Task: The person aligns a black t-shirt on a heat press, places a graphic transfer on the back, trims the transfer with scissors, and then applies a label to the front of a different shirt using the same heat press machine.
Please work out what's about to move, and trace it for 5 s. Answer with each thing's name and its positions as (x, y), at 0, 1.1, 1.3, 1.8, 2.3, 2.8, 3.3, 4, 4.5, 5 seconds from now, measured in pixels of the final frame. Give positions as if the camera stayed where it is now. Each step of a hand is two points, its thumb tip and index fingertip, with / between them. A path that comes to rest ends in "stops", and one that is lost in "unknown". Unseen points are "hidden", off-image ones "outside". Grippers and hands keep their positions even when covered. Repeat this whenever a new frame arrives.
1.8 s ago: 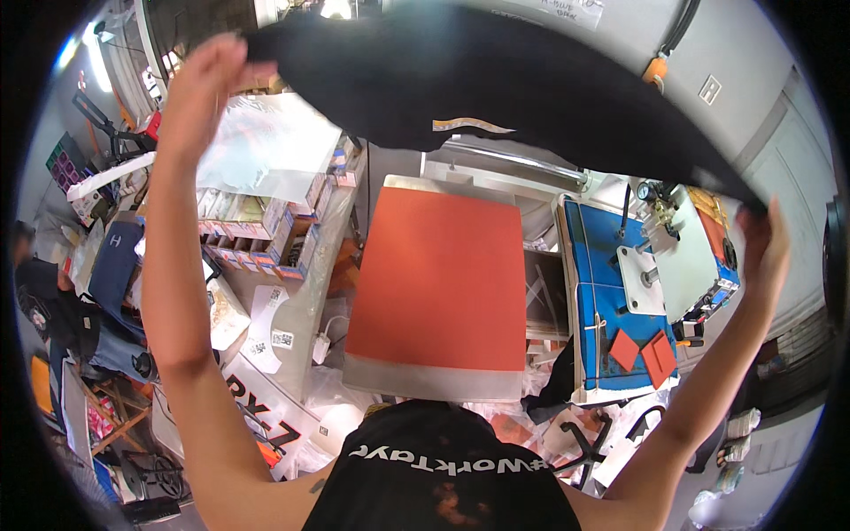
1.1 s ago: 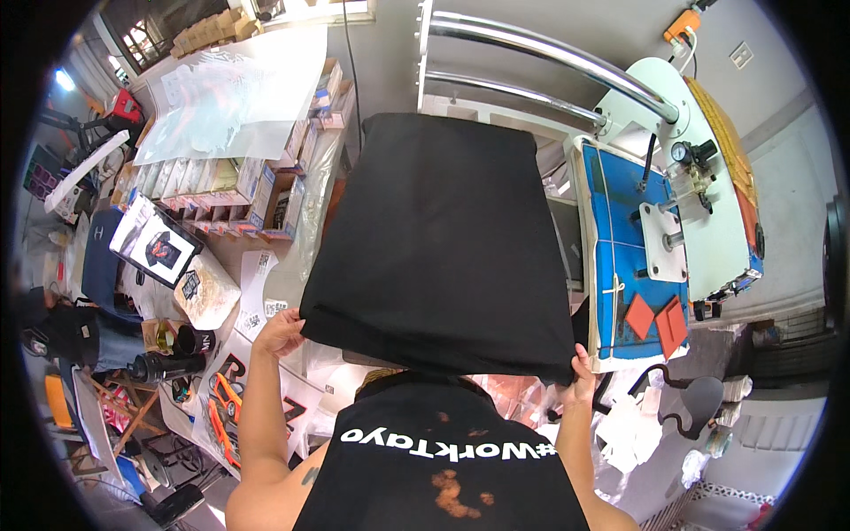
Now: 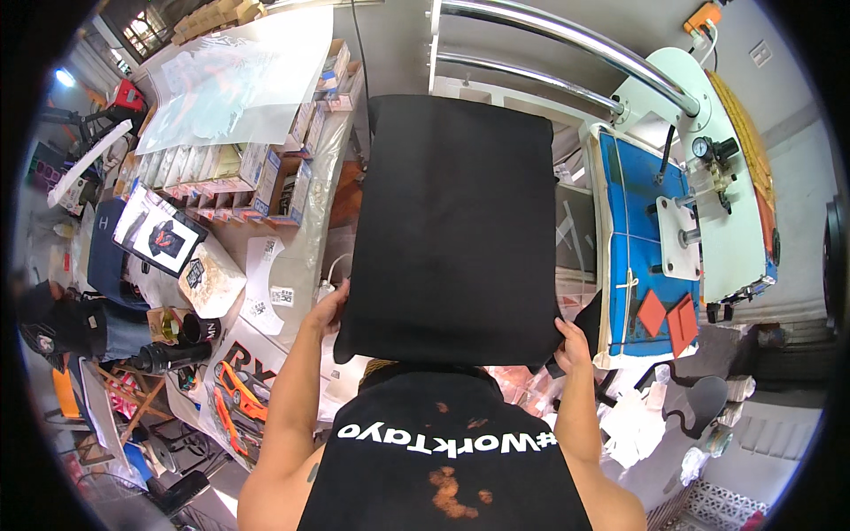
black t-shirt: (458, 228) (453, 236) (453, 241) (454, 231) (461, 222) (456, 212) (447, 215) (453, 212) (452, 216) (455, 208)
left hand: (350, 285)/(364, 295) (313, 305)/(322, 301) (308, 301)/(318, 296) (340, 276)/(336, 271) (463, 136)/(466, 119) (373, 131)/(376, 139) (342, 135)/(351, 136) (345, 136)/(355, 138) (349, 138)/(352, 139) (353, 132)/(354, 135)
right hand: (559, 321)/(551, 317) (571, 329)/(563, 325) (567, 330)/(559, 329) (558, 309)/(566, 304) (471, 140)/(478, 121) (561, 155)/(555, 167) (570, 161)/(565, 165) (573, 162)/(572, 175) (571, 167)/(574, 180) (585, 163)/(587, 176)

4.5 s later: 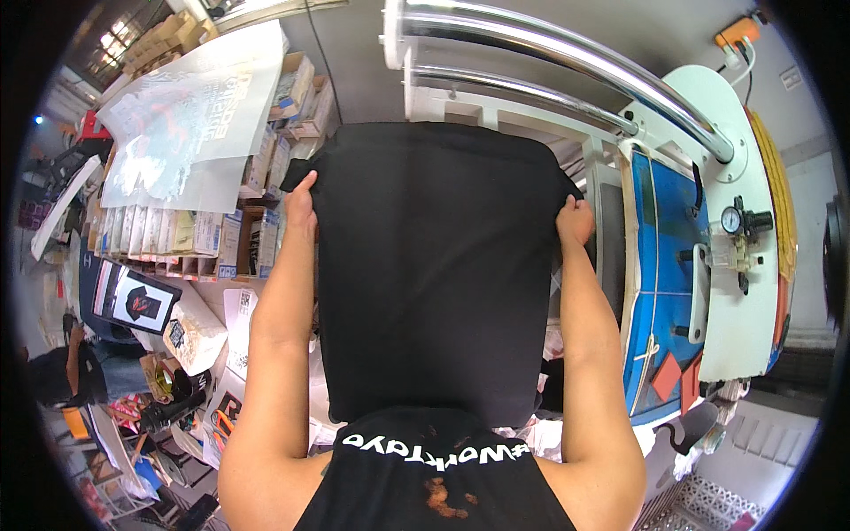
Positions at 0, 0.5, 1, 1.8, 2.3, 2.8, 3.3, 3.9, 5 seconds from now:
black t-shirt: (436, 263) (439, 257) (444, 262) (433, 280) (432, 288) (435, 284) (439, 268) (437, 259) (441, 267)
left hand: (316, 171)/(320, 170) (319, 166)/(322, 167) (330, 256)/(343, 262) (302, 363)/(309, 362) (300, 362)/(309, 361) (299, 363)/(308, 359) (316, 235)/(352, 236) (305, 186)/(316, 182) (324, 325)/(338, 326)
right hand: (573, 195)/(576, 208) (590, 191)/(590, 205) (556, 285)/(551, 286) (561, 377)/(551, 376) (561, 376)/(551, 373) (557, 376)/(547, 374) (565, 260)/(537, 257) (574, 207)/(573, 204) (548, 337)/(533, 343)

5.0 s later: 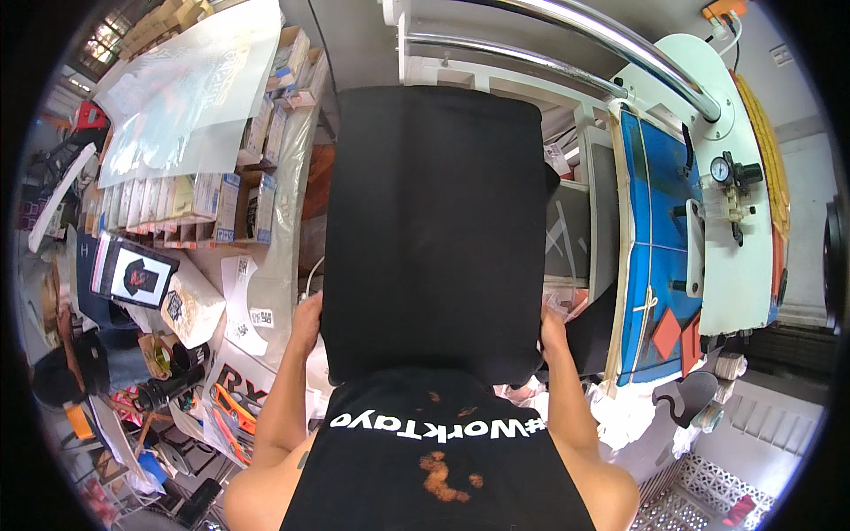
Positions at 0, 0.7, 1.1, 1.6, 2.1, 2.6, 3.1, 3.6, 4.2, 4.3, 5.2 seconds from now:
black t-shirt: (436, 226) (429, 248) (435, 255) stops
orange car graphic transfer sheet: (236, 412) (236, 412) (236, 412) (236, 412) (248, 416) (245, 417) (222, 401) (279, 347) (444, 225) (448, 237) (456, 268)
black-handled scissors: hidden hidden hidden hidden hidden hidden hidden (800, 257) (515, 369) (505, 369) (501, 351)
left hand: (320, 287)/(335, 289) (297, 317)/(305, 314) (321, 307)/(322, 308) (302, 299)/(292, 287) (307, 416)/(286, 394) (315, 414)/(283, 396) (210, 428)/(204, 423) (247, 261)/(249, 253) (434, 274)/(440, 234) (430, 289)/(442, 251) (496, 319)/(503, 314)
right hand: (545, 294)/(529, 301) (560, 329)/(553, 328) (551, 323)/(554, 323) (562, 312)/(565, 308) (757, 239)/(764, 231) (777, 219)/(777, 220) (783, 234)/(784, 231) (795, 273)/(804, 263) (517, 388)/(510, 372) (505, 383)/(496, 369) (496, 357)/(494, 346)

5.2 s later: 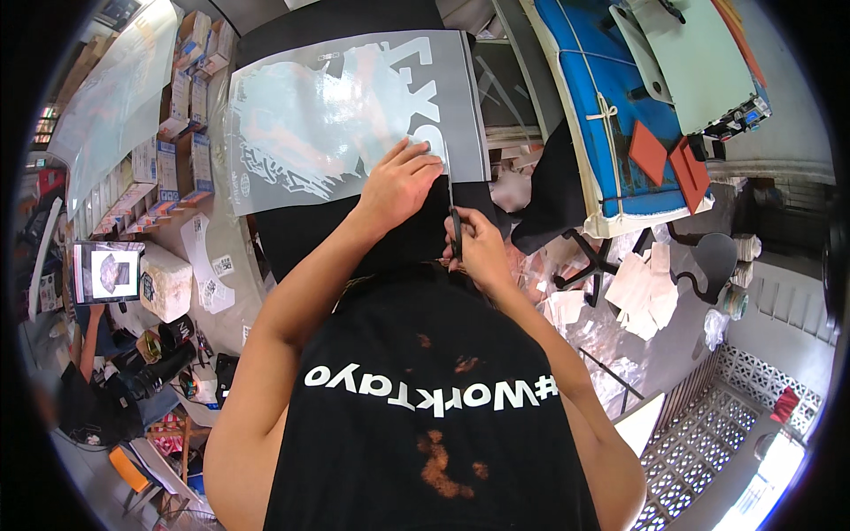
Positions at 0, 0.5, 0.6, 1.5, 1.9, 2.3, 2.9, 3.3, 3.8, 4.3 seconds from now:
orange car graphic transfer sheet: (352, 119) (344, 123) (341, 125) (316, 145) (322, 130) (314, 90) (308, 103) (305, 104) (293, 122) (281, 143)
black-handled scissors: (454, 215) (453, 179) (454, 174) (448, 139) (491, 122) (439, 224) (432, 223) (427, 191) (425, 155) (425, 123)
left hand: (432, 176)/(438, 167) (430, 181)/(437, 172) (428, 185)/(437, 175) (414, 210)/(417, 205) (367, 177)/(334, 149) (346, 147)/(334, 120) (402, 174)/(400, 149) (404, 174)/(409, 166) (401, 201)/(405, 191) (393, 231)/(398, 223)
right hand: (447, 220)/(446, 214) (446, 190)/(444, 187) (448, 187)/(444, 184) (442, 140)/(443, 142) (479, 136)/(484, 130) (438, 243)/(435, 230) (426, 235)/(428, 224) (419, 205)/(420, 206) (425, 171)/(418, 168) (418, 135)/(413, 138)

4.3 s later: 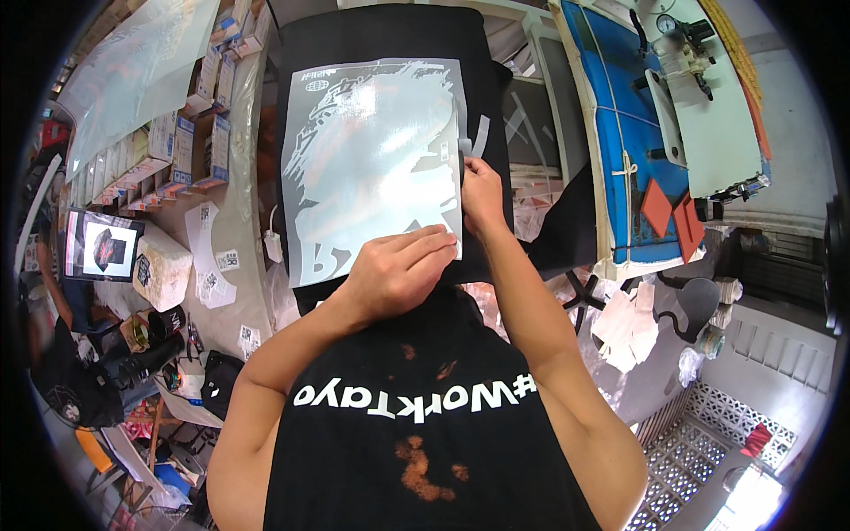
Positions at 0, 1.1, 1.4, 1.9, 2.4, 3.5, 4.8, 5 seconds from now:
orange car graphic transfer sheet: (375, 162) (370, 186) (360, 156) (360, 120) (368, 138) (367, 162) (374, 180) (375, 181)
black-handled scissors: (462, 153) (467, 125) (537, 150) (487, 252) (458, 218) (457, 222) (465, 198) (464, 192)
left hand: (436, 257)/(445, 251) (427, 297)/(427, 272) (371, 188)/(340, 159) (385, 133)/(381, 97) (420, 216)/(430, 188) (418, 242)/(427, 213) (401, 269)/(421, 241) (401, 271)/(421, 243)
right hand: (455, 163)/(448, 164) (459, 126)/(459, 133) (531, 150)/(535, 151) (487, 273)/(484, 257) (458, 227)/(450, 227) (448, 226)/(447, 224) (456, 202)/(454, 204) (456, 198)/(454, 199)

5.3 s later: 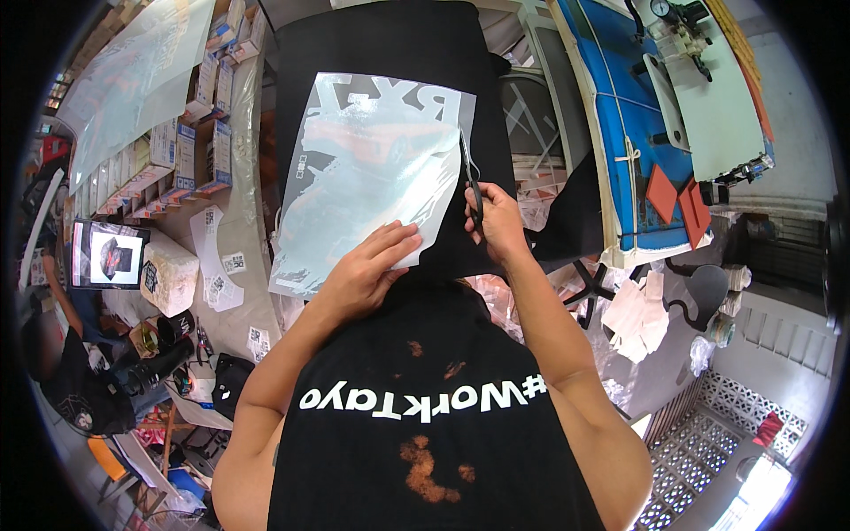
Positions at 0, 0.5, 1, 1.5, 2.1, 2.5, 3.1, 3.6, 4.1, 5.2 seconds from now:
orange car graphic transfer sheet: (375, 178) (378, 188) (376, 195) (375, 181) (364, 104) (365, 123) (381, 117) (386, 120) (385, 129) (386, 121)
black-handled scissors: (473, 183) (469, 162) (469, 155) (494, 176) (552, 306) (754, 262) (762, 116) hidden hidden hidden
left hand: (400, 267)/(420, 238) (411, 278)/(427, 245) (417, 284)/(430, 247) (388, 262)/(394, 229) (336, 183)/(340, 167) (293, 206)/(271, 184) (362, 187)/(337, 147) (372, 74)/(370, 55) (342, 31)/(343, 30) (329, 193)/(316, 163)
right hand: (466, 190)/(464, 191) (460, 174)/(456, 178) (462, 171)/(454, 169) (494, 174)/(488, 174) (548, 313)/(554, 308) (735, 264)/(745, 265) (773, 120)/(774, 110) (409, 53)/(410, 40) (424, 21)/(427, 20) (460, 190)/(470, 153)

